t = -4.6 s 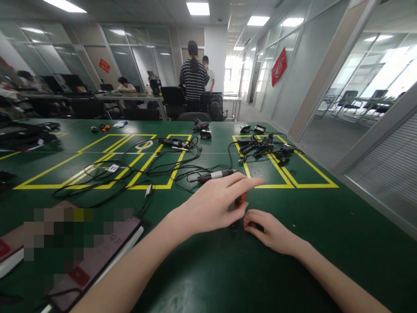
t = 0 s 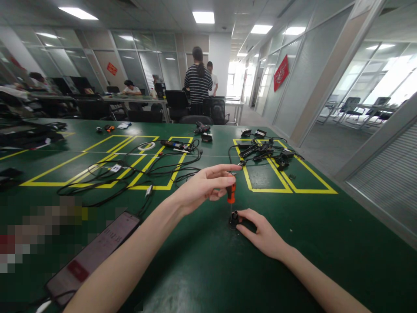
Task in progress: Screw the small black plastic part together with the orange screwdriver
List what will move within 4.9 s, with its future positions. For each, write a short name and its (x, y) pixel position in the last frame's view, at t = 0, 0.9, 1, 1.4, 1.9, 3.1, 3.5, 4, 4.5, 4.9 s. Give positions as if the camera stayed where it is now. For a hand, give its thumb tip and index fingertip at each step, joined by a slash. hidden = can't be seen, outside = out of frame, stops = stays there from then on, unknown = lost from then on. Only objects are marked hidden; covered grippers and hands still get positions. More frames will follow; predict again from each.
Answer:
left hand: (238, 181)/(240, 173) (236, 175)/(238, 171) (236, 179)/(240, 168) (234, 173)/(238, 170) (238, 179)/(238, 177) (236, 181)/(242, 173) (234, 173)/(237, 177) (234, 175)/(238, 179) (233, 173)/(239, 177) (234, 174)/(241, 181)

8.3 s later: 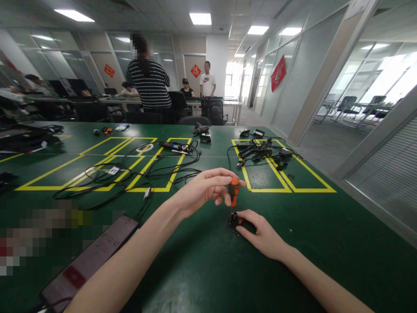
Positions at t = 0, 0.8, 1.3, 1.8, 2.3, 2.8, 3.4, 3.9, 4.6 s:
orange and black screwdriver: (234, 196) (233, 196) (232, 195) (233, 195) (227, 196) (241, 187) hidden hidden hidden
left hand: (233, 180)/(238, 182) (234, 180)/(241, 175) (233, 176)/(237, 178) (233, 176)/(237, 181) (241, 184)/(230, 182) (248, 182)/(244, 185) (261, 194)/(269, 192) (247, 195)/(262, 193) (262, 207)/(266, 203)

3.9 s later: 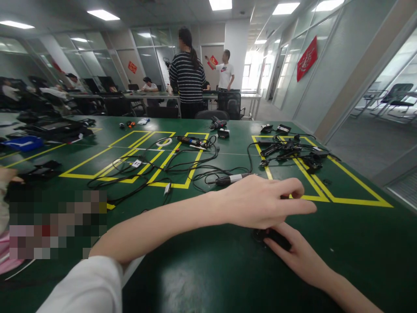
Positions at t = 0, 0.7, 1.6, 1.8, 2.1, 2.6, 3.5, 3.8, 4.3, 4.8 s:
orange and black screwdriver: hidden hidden (264, 207) (268, 212) (270, 210) (279, 208) hidden hidden hidden hidden
left hand: (289, 207)/(307, 207) (311, 226)/(314, 220) (288, 207)/(276, 205) (294, 208)/(279, 206) (296, 207)/(279, 204) (287, 209)/(295, 205) (286, 204)/(296, 203) (287, 207)/(302, 204) (288, 211)/(306, 203) (284, 208)/(312, 201)

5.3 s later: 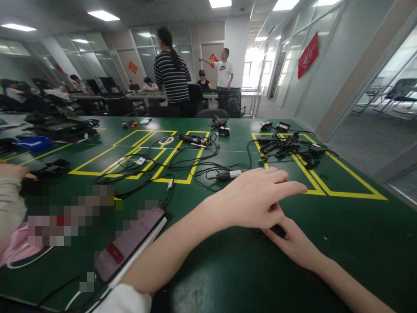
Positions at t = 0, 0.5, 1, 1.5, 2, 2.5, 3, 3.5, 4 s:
left hand: (280, 202)/(304, 193) (281, 199)/(309, 187) (282, 201)/(314, 188) (277, 199)/(309, 188) (280, 199)/(307, 187) (279, 197)/(305, 186) (278, 198)/(307, 189) (281, 202)/(305, 192) (279, 196)/(308, 186)

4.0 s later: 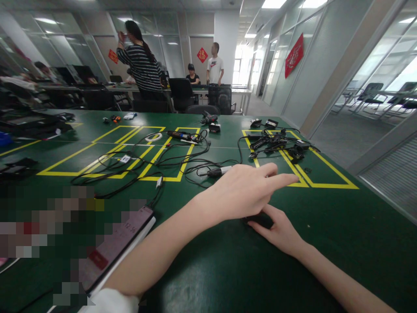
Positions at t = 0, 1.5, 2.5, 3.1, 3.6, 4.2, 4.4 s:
left hand: (268, 189)/(294, 178) (267, 189)/(292, 178) (274, 197)/(296, 185) (270, 193)/(294, 182) (269, 190)/(295, 180) (271, 192)/(296, 182) (269, 194)/(295, 184)

